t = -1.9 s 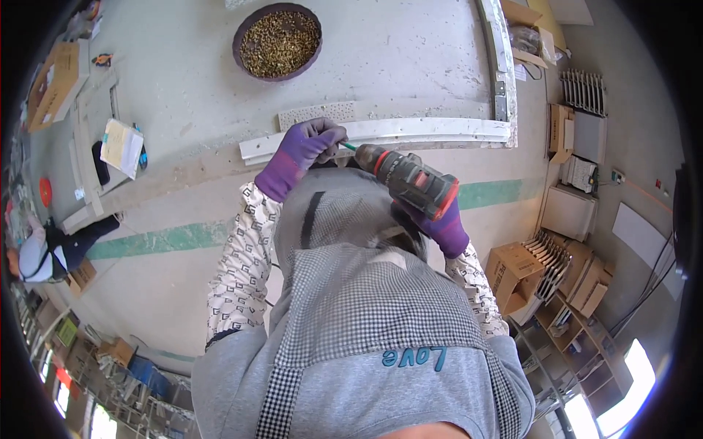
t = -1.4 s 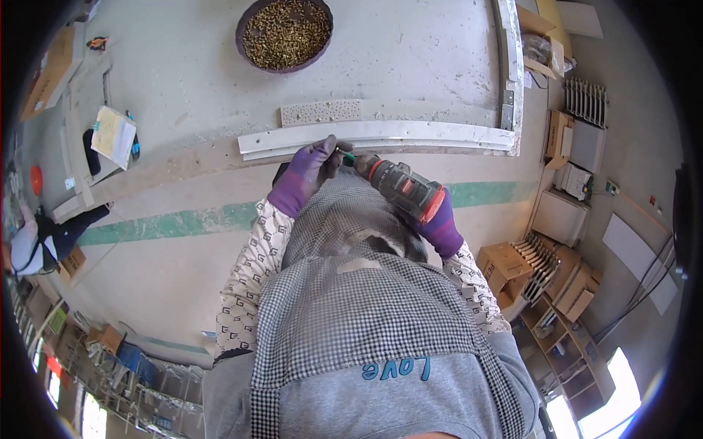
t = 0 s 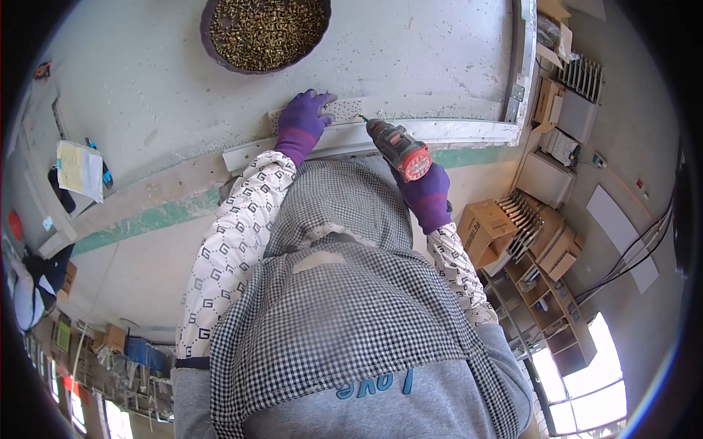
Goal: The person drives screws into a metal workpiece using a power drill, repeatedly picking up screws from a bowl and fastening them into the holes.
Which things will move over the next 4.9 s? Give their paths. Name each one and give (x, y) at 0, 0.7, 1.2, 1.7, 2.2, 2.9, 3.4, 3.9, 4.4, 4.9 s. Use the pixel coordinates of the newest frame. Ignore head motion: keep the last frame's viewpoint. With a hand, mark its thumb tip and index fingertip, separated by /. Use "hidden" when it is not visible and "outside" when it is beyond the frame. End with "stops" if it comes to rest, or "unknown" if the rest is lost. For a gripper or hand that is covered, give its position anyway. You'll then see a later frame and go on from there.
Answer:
red and black cordless drill: (400, 149) (393, 153) (417, 139) (396, 145) (391, 178) (393, 167) (373, 192) (373, 185) (362, 143) (357, 137)
perforated rectangular plate: (327, 112) (329, 99) (328, 106) (302, 124) (302, 124) (302, 124) (302, 124) (302, 124) (302, 124) (295, 121)
small brass screw: hidden hidden hidden hidden (323, 122) (313, 118) (299, 154) (294, 149) (304, 114) (309, 112)
left hand: (331, 119)/(333, 99) (331, 107)/(335, 88) (308, 105)/(307, 83) (277, 101)/(280, 88) (309, 113)/(314, 110) (302, 105)/(311, 107) (293, 142)/(297, 141) (286, 139)/(293, 146) (283, 120)/(279, 106) (288, 127)/(283, 106)
right hand: (394, 168)/(408, 170) (397, 171)/(411, 164) (408, 159)/(423, 160) (395, 169)/(410, 160) (386, 195)/(392, 165) (387, 187)/(389, 155) (381, 196)/(379, 173) (380, 191)/(378, 168) (368, 164)/(374, 144) (365, 157)/(374, 144)

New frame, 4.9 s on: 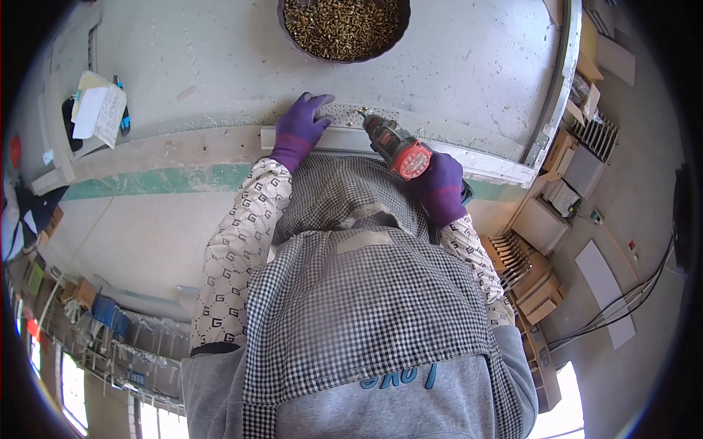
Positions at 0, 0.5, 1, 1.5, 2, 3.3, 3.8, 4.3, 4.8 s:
red and black cordless drill: (399, 147) (397, 148) (398, 148) (398, 147) (392, 141) (408, 167) (407, 180) (463, 183) (449, 182)
small brass screw: hidden hidden hidden hidden hidden (340, 117) (336, 130) (394, 106) (378, 111)
left hand: (331, 120)/(331, 98) (331, 119)/(330, 100) (332, 119)/(331, 100) (333, 119)/(332, 100) (332, 118)/(331, 97) (323, 104)/(331, 101) (325, 116)/(330, 113) (368, 316)/(381, 312) (374, 320)/(375, 316)
right hand: (403, 168)/(413, 157) (400, 169)/(412, 158) (400, 168)/(412, 157) (400, 168)/(412, 158) (393, 160)/(410, 151) (404, 189)/(411, 164) (403, 197)/(411, 171) (441, 192)/(447, 179) (434, 193)/(432, 183)

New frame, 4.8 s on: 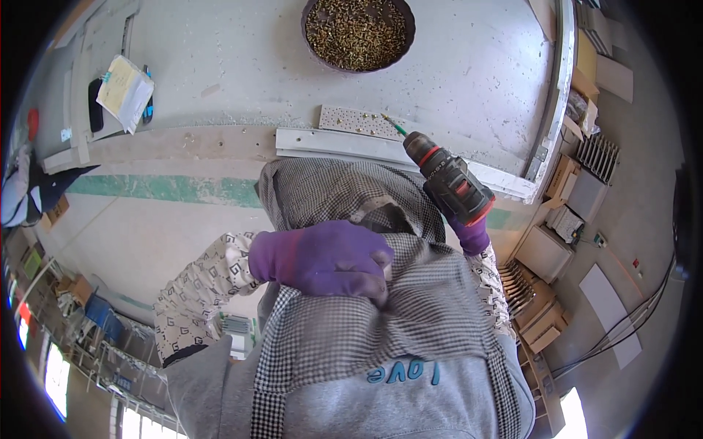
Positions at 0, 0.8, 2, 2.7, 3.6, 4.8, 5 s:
red and black cordless drill: (451, 183) (395, 155) (385, 152) (416, 152) (392, 119) (380, 128) (381, 140)
small brass screw: (386, 116) (353, 126) hidden hidden hidden hidden hidden
left hand: (378, 291)/(377, 299) (333, 118)/(332, 101) (338, 122)/(337, 108) (333, 108)/(342, 103) (328, 101)/(335, 93) (315, 78)/(328, 79) (314, 77)/(327, 80)
right hand: (437, 194)/(435, 184) (400, 176)/(408, 162) (390, 167)/(405, 161) (413, 171)/(423, 167) (402, 142)/(398, 121) (378, 148)/(345, 122) (372, 156)/(351, 126)

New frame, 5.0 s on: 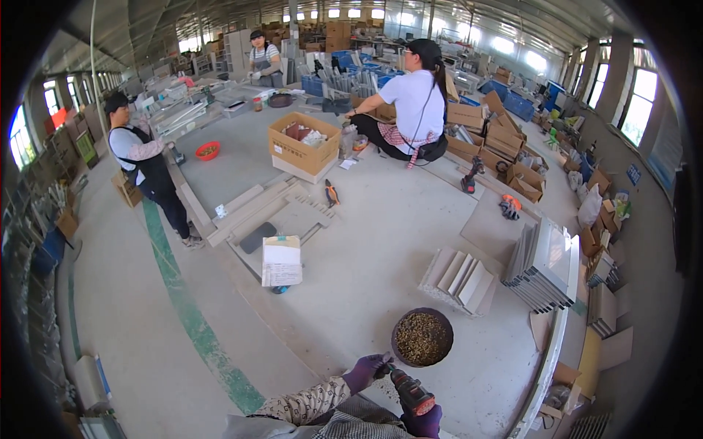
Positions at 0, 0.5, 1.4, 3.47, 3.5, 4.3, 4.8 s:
red and black cordless drill: (413, 393) (412, 405) (420, 414) (413, 405) (411, 405) (399, 402) (394, 402)
small brass screw: hidden hidden (393, 370) (385, 380) (383, 382) hidden hidden
left hand: (387, 355)/(391, 361) (388, 364)/(389, 369) (400, 360)/(400, 368) (372, 370)/(375, 367) (372, 372)/(375, 368) (372, 383)/(378, 376) (371, 386)/(377, 379)
right hand: (404, 400)/(403, 381) (408, 423)/(408, 412) (408, 426)/(417, 415) (409, 418)/(418, 417) (408, 417)/(416, 416) (396, 413)/(406, 415) (396, 412)/(402, 413)

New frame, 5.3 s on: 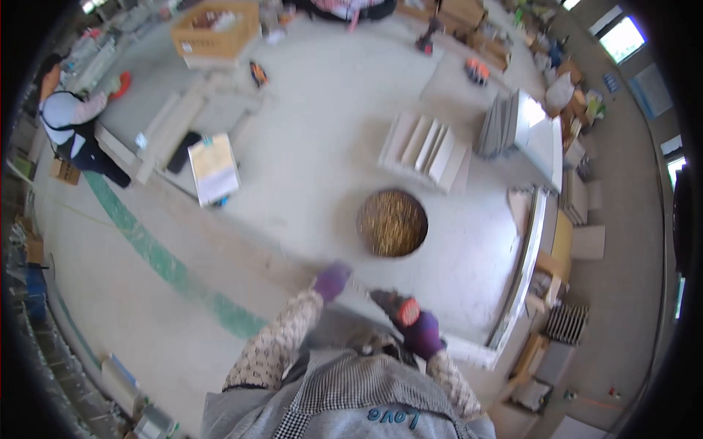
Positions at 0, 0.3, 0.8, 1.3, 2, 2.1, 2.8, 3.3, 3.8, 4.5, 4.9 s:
red and black cordless drill: (398, 307) (395, 303) (395, 297) (401, 303) (418, 319) (426, 327) (407, 341) (403, 336) (398, 333) (427, 327) (418, 329)
perforated rectangular plate: (361, 290) (366, 287) (366, 287) (366, 287) (366, 287) (366, 287) (377, 297) stops
small brass screw: hidden hidden hidden hidden (376, 271) (395, 283) (389, 310) (385, 308) hidden hidden hidden
left hand: (351, 274)/(351, 271) (341, 266)/(349, 261) (353, 269)/(361, 268) (350, 261)/(362, 261) (369, 270)/(377, 258) (363, 282)/(370, 270) (373, 296)/(385, 290) (373, 296)/(385, 291) (373, 295)/(386, 290) (368, 290)/(378, 283) (369, 294)/(377, 285)
right hand: (394, 323)/(406, 322) (391, 316)/(402, 317) (391, 314)/(392, 300) (389, 313)/(383, 296) (413, 333)/(416, 326) (417, 342)/(423, 336) (403, 354)/(414, 350) (403, 350)/(411, 343) (400, 343)/(410, 341) (418, 338)/(424, 339) (413, 342)/(420, 344)

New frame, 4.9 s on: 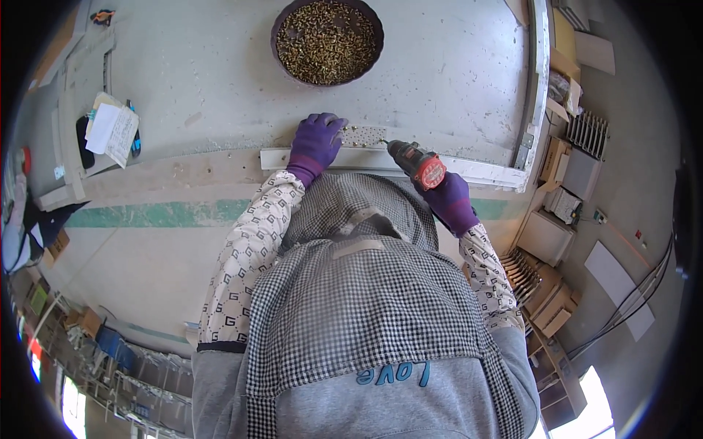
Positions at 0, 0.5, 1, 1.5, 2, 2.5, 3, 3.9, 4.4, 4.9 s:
red and black cordless drill: (418, 164) (415, 167) (415, 171) (425, 171) (395, 149) (391, 149) (395, 148) (385, 143) stops
perforated rectangular plate: (351, 136) (352, 137) (357, 136) (332, 134) (345, 136) (340, 138) (326, 148) stops
left hand: (340, 138)/(344, 123) (338, 137)/(344, 123) (355, 138)/(361, 125) (371, 132)/(374, 125) (339, 136)/(342, 119) (340, 136)/(342, 121) (358, 136)/(361, 126) (333, 127)/(336, 116) (346, 136)/(348, 125) (311, 114)/(311, 110)
right hand: (418, 182)/(428, 182) (415, 185)/(425, 182) (415, 188)/(426, 184) (423, 190)/(433, 187) (399, 170)/(410, 167) (392, 168)/(407, 165) (397, 166)/(408, 165) (390, 162)/(400, 160) stops

